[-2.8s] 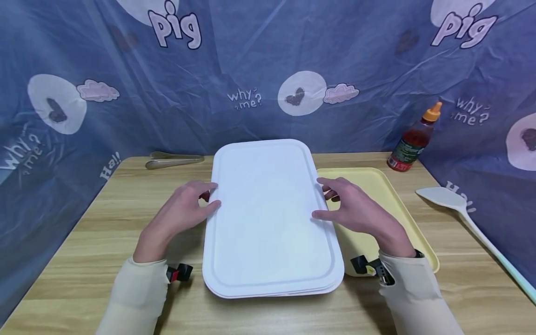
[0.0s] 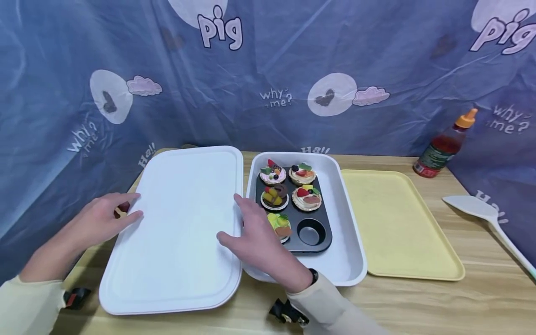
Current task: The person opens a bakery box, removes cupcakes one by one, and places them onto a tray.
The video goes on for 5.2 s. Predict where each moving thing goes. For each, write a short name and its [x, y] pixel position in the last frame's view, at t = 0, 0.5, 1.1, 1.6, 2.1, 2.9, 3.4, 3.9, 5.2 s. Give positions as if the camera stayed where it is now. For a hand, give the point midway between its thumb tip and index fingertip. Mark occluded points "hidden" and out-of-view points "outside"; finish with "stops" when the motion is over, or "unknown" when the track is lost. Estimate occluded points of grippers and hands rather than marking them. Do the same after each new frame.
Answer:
white plastic box lid: [183, 221] [178, 223] [179, 231] [184, 236] stops
left hand: [142, 207] [137, 210] [140, 219] [147, 226] [150, 229] [216, 213] [253, 201] stops
right hand: [231, 215] [215, 224] [206, 237] [209, 238] [207, 238] [221, 199] [260, 159] [270, 163] [275, 168]

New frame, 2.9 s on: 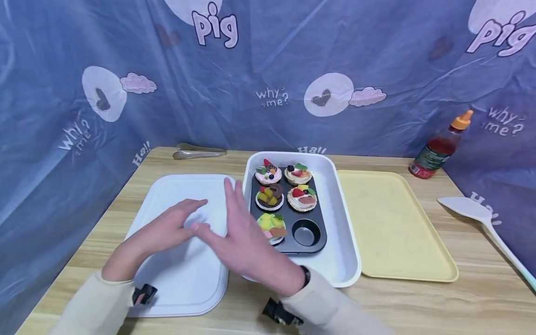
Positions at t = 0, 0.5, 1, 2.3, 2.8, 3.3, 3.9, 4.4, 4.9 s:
left hand: [210, 213] [248, 202] stops
right hand: [214, 200] [255, 159] [265, 163] [270, 168] stops

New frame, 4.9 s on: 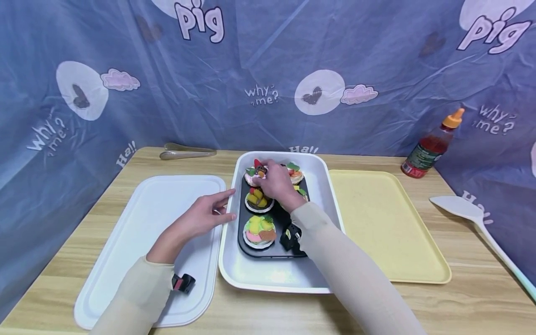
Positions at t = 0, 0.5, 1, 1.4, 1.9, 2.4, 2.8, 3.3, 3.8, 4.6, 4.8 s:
pink frosted cupcake with strawberry: [256, 173] [257, 173] [258, 172] [266, 168] [281, 164] [309, 155] [333, 147] [350, 151] [356, 159] [349, 171] [347, 172]
right hand: [261, 170] [261, 170] [262, 168] [270, 161] [285, 157] [313, 152] [337, 144] [357, 148] [363, 157] [355, 168] [354, 169]

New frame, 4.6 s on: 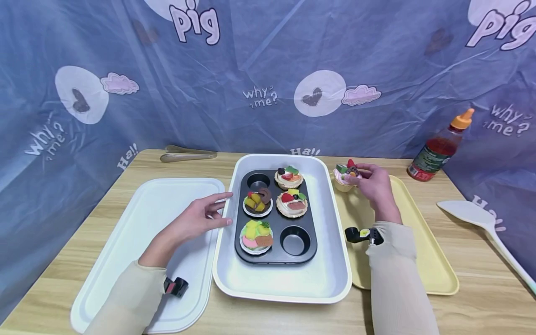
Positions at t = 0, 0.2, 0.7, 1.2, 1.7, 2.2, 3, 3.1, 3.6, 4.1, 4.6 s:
right hand: [357, 171] [356, 172] [355, 173] [359, 170] [361, 154] [319, 147] [294, 160] [295, 162] [292, 168] stops

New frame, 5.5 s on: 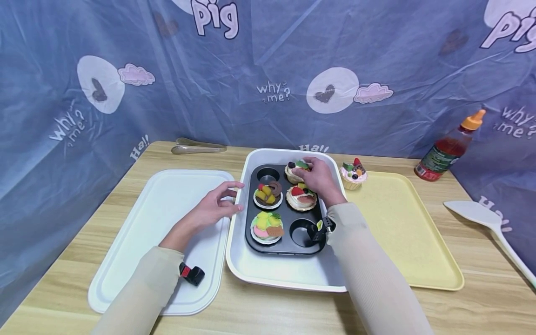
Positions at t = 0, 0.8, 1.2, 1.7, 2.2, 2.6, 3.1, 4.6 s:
cream cupcake with blackberry and leaf: [298, 171] [299, 171] [301, 169] [306, 164] [309, 160] [315, 161] [319, 163] [374, 150]
right hand: [304, 164] [306, 162] [308, 159] [312, 155] [316, 153] [321, 153] [326, 153] [381, 142]

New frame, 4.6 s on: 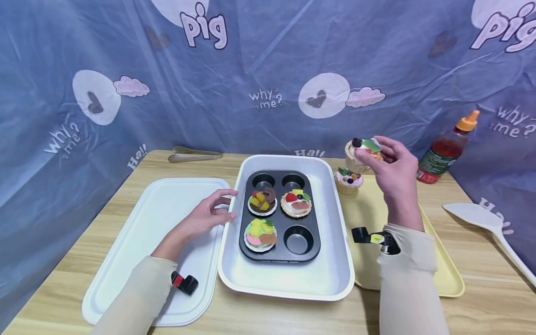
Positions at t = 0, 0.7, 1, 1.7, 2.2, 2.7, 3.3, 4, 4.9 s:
cream cupcake with blackberry and leaf: [363, 154] [389, 168] [390, 173] [392, 180] stops
right hand: [372, 145] [400, 157] [402, 163] [405, 171] [406, 173] [406, 173] [409, 172] [409, 160] [343, 137]

